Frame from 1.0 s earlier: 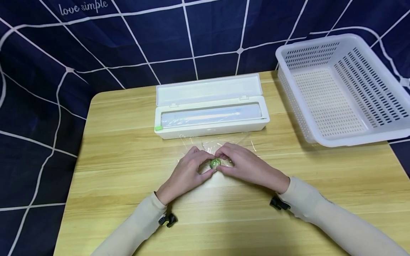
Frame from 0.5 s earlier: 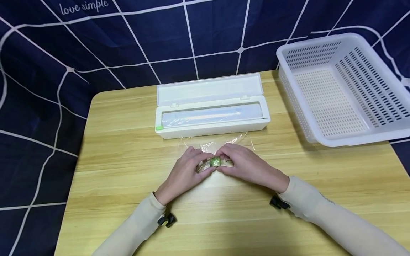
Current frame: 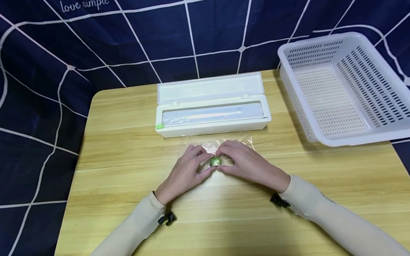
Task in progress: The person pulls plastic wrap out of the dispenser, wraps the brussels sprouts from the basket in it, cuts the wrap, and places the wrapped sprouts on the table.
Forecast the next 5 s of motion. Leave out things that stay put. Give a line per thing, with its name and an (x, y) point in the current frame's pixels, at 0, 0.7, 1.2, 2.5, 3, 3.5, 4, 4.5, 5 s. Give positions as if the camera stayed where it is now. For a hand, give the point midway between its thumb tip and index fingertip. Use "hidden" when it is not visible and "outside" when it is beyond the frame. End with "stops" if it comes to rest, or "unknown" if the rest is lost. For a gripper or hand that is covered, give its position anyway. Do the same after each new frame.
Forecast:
sheet of clear plastic wrap: (213, 148) (213, 149) (213, 149) (216, 155) stops
right hand: (223, 164) (222, 163) (223, 161) (222, 156) (222, 156) (222, 157) (221, 157) (221, 159) (220, 161)

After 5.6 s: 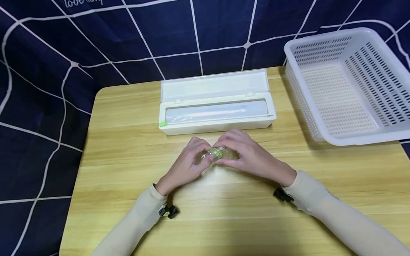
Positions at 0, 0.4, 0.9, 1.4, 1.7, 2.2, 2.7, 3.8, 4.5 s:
sheet of clear plastic wrap: (220, 154) (220, 157) (216, 157) (214, 157) (214, 157) (214, 155) (216, 154) (219, 158) (222, 164)
right hand: (221, 158) (222, 159) (222, 158) (223, 156) (223, 154) (223, 153) (223, 148) (219, 152) (225, 151)

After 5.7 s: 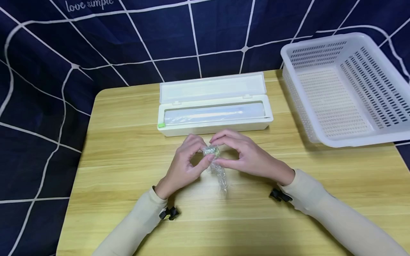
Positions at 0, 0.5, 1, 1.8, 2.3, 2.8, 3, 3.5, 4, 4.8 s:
sheet of clear plastic wrap: (216, 164) (215, 160) (214, 158) stops

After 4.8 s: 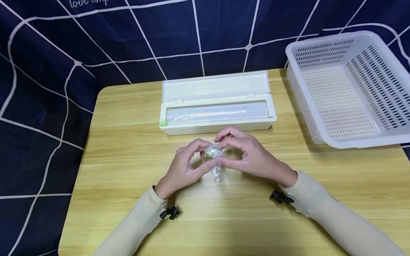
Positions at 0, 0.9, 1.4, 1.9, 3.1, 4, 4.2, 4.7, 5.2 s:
left hand: (222, 157) (222, 152) (221, 150) (219, 149) (218, 156) (222, 154) (223, 154) stops
right hand: (223, 159) (225, 156) (227, 155) (221, 148) (224, 155) (225, 152) (225, 153) (228, 156) (228, 156)

